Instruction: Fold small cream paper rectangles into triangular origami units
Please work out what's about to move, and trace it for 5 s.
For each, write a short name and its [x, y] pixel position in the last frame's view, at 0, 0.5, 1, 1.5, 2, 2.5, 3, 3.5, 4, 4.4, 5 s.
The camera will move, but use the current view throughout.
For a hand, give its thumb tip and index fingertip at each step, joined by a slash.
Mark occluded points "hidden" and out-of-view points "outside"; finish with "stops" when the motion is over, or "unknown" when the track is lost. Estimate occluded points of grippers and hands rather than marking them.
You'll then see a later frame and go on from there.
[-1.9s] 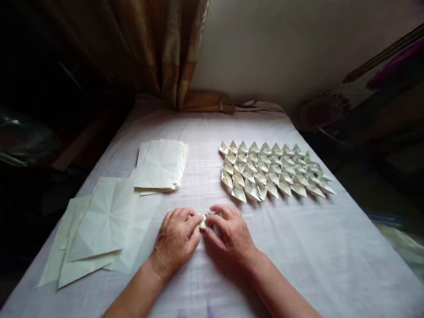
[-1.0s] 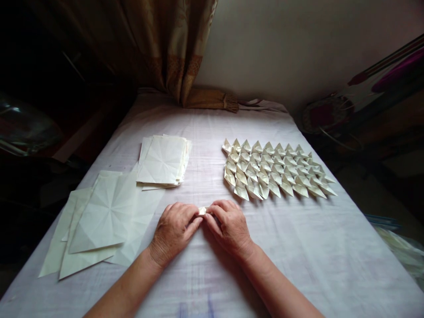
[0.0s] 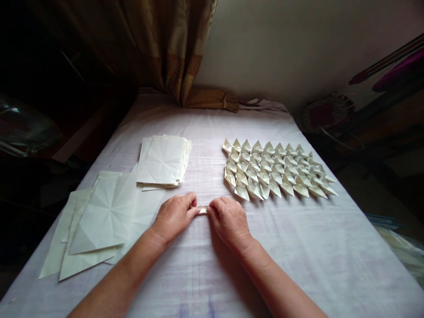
folded cream origami unit: [203, 210] [205, 209] [200, 210] [203, 213] [201, 214] [205, 213] [209, 216] [204, 221] [210, 216] [203, 224] [203, 223]
left hand: [196, 209]/[193, 209] [201, 221]/[209, 211] [195, 230]/[205, 211] [190, 231]/[199, 214] [191, 231]/[198, 213] [197, 215]/[198, 204] [196, 215]/[201, 212] [202, 220]/[206, 220] [199, 219]/[201, 204] [201, 215]/[202, 219] [198, 217]/[195, 227]
right hand: [209, 206]/[211, 211] [211, 205]/[211, 210] [209, 217]/[202, 207] [214, 228]/[208, 212] [207, 231]/[205, 210] [211, 232]/[209, 211] [223, 218]/[216, 209] [209, 218]/[208, 221] [216, 213]/[212, 217] [209, 217]/[207, 218] [210, 217]/[207, 211]

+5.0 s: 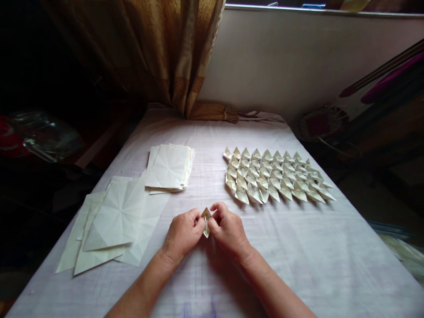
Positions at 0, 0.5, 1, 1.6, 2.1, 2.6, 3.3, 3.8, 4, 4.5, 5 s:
folded cream origami unit: [207, 222] [207, 219] [208, 218] [280, 208] [341, 205] [330, 203] [333, 206] stops
creased cream paper sheet: [168, 167] [168, 167] [168, 167] [168, 167] [168, 167] [168, 167] [168, 167] [168, 167] [170, 164] [170, 163] [184, 171]
left hand: [201, 218]/[199, 228] [201, 216]/[201, 223] [199, 216]/[202, 213] [199, 217]/[199, 215] [200, 218]/[199, 215] [200, 220]/[199, 216] [201, 219]/[201, 217] [185, 187]/[180, 180] [183, 186]/[178, 180] [176, 183]/[173, 180] [189, 197]/[188, 198]
right hand: [213, 219]/[210, 213] [214, 218]/[213, 223] [209, 233]/[211, 229] [289, 224]/[283, 219] [350, 220]/[344, 213] [339, 213]/[334, 207] [344, 214]/[342, 206] [247, 217]/[239, 214] [245, 220]/[238, 218] [243, 219]/[238, 218] [238, 220]/[230, 208]

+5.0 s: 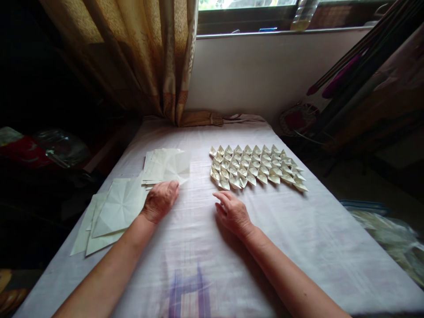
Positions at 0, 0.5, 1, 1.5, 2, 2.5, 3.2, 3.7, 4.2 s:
creased cream paper sheet: [174, 168] [193, 203] [195, 219] [198, 213] stops
left hand: [177, 187]/[177, 189] [187, 225]/[190, 204] [183, 222]/[184, 232] [180, 213]/[182, 210] [183, 229]/[184, 232] [183, 218]/[183, 201] [205, 235]/[207, 215] [205, 234]/[206, 215] [203, 232]/[205, 216]
right hand: [219, 203]/[212, 194] [207, 213]/[198, 214] [212, 214]/[212, 224] [212, 207]/[210, 213] [211, 223]/[206, 226] [212, 214]/[212, 219] [213, 214]/[212, 208] [213, 215]/[211, 208] [214, 215]/[210, 216]

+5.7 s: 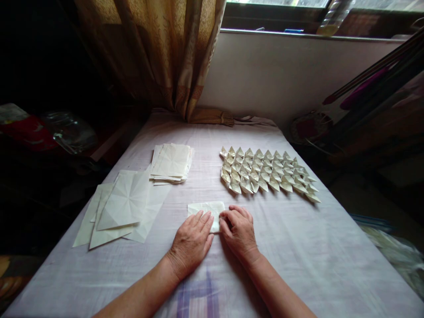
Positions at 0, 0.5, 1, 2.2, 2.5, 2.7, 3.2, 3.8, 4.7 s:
creased cream paper sheet: [207, 216] [207, 217] [207, 217] [209, 216] [214, 222] [213, 222] [211, 217] [212, 213] [210, 213]
left hand: [212, 235]/[215, 218] [212, 238]/[214, 219] [200, 248]/[211, 230] [201, 226]/[202, 233] [203, 225]/[206, 225] [203, 228]/[210, 224] [195, 227]/[201, 228] [204, 223]/[212, 216] [206, 229]/[215, 217]
right hand: [224, 219]/[220, 219] [219, 227]/[222, 218] [226, 226]/[228, 219] [228, 230]/[221, 217] [225, 235]/[220, 236] [220, 236]/[215, 237] [227, 227]/[221, 229] [220, 211]/[219, 203] [220, 212]/[221, 201]

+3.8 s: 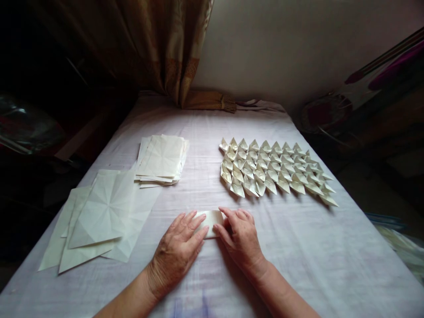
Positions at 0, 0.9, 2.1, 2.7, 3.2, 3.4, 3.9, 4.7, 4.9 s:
creased cream paper sheet: [209, 223] [207, 223] [207, 223] [207, 226] [206, 226] [207, 226] [206, 226] [203, 223] [204, 231]
left hand: [199, 238]/[209, 227] [202, 244]/[212, 229] [188, 258]/[201, 236] [188, 256]/[201, 235] [183, 258]/[194, 237] [192, 250]/[193, 234] [193, 234]/[191, 238] [189, 237]/[196, 231] [195, 247]/[198, 243]
right hand: [218, 221]/[218, 210] [219, 220]/[220, 207] [222, 232]/[222, 233] [208, 248]/[199, 242] [229, 246]/[219, 238] [227, 242]/[219, 238] [223, 242]/[217, 239] [208, 236]/[202, 241] [215, 244]/[209, 247]

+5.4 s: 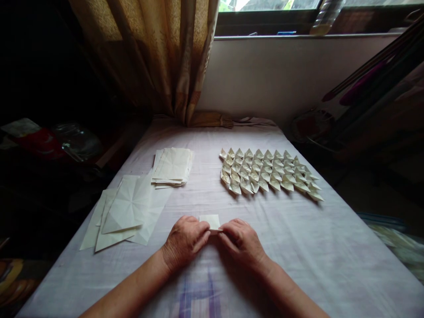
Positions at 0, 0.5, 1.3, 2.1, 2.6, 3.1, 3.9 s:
left hand: [207, 232]/[205, 236] [205, 224]/[206, 212] [211, 233]/[216, 225] [210, 234]/[217, 225] [210, 236]/[216, 226] [209, 237]/[216, 226] [203, 244]/[211, 231]
right hand: [222, 231]/[220, 237] [219, 219]/[219, 223] [219, 218]/[219, 216] [225, 224]/[220, 219] [224, 229]/[223, 227] stops

